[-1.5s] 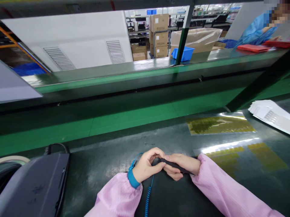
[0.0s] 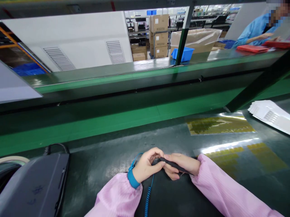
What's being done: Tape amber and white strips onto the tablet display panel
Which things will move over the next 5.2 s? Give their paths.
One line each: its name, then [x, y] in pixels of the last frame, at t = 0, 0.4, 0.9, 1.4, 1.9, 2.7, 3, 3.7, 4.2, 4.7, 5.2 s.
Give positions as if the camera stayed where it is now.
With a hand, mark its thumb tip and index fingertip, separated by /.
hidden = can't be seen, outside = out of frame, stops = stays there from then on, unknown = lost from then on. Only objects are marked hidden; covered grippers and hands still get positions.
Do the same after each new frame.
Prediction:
black tweezers: [175, 165] [175, 164] [175, 164] [173, 160] [174, 162] [172, 160] [172, 162] [170, 159] stops
left hand: [165, 163]/[163, 159] [165, 161]/[162, 158] [165, 161]/[162, 157] [163, 153]/[162, 155] [162, 151]/[160, 154] [161, 151]/[159, 154] [164, 156]/[162, 157] [160, 151]/[158, 153] [163, 156]/[161, 158] [157, 149]/[154, 150] [163, 154]/[164, 154]
right hand: [162, 154]/[175, 172] [161, 152]/[170, 172] [161, 151]/[170, 170] [157, 149]/[167, 162] [159, 154]/[161, 164] [156, 155]/[168, 160] [155, 156]/[168, 161] [156, 153]/[168, 160] [155, 157]/[166, 161] [158, 160]/[167, 162] [158, 159]/[166, 168]

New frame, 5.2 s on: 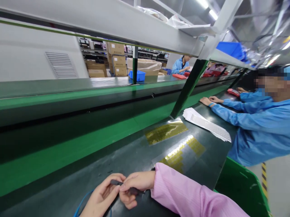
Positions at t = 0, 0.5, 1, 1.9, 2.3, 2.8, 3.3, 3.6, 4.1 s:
left hand: [121, 184]/[124, 183] [120, 182]/[120, 189] [119, 180]/[120, 182] [120, 177]/[121, 178] stops
right hand: [117, 194]/[127, 200] [121, 187]/[123, 201] [116, 194]/[132, 197] [125, 211]/[121, 209] [126, 210]/[124, 210] [123, 208]/[123, 208] [123, 206]/[123, 206] stops

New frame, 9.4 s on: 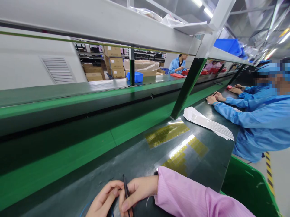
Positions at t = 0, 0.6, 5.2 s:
left hand: [121, 188]/[122, 188] [121, 187]/[120, 184] outside/[127, 189]
right hand: [123, 216]/[122, 216] [126, 212]/[119, 213] [114, 210]/[118, 201]

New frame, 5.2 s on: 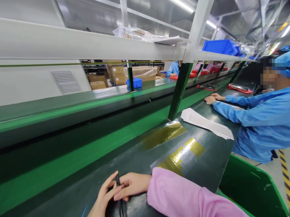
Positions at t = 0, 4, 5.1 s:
right hand: [109, 207]/[113, 199] outside/[115, 208] [115, 213]/[115, 209]

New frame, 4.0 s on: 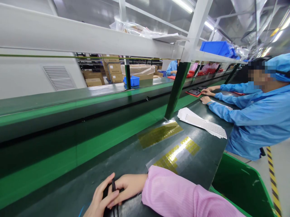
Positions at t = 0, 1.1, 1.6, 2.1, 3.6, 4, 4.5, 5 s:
black tweezers: [115, 196] [115, 198] [115, 198] [115, 198] [192, 147] stops
right hand: outside/[110, 208] [110, 213]/[109, 209] [109, 213]/[110, 208] [108, 216]/[111, 208] [183, 146]/[186, 148] [183, 145]/[186, 149] [186, 148]/[188, 151] [184, 145]/[186, 148]

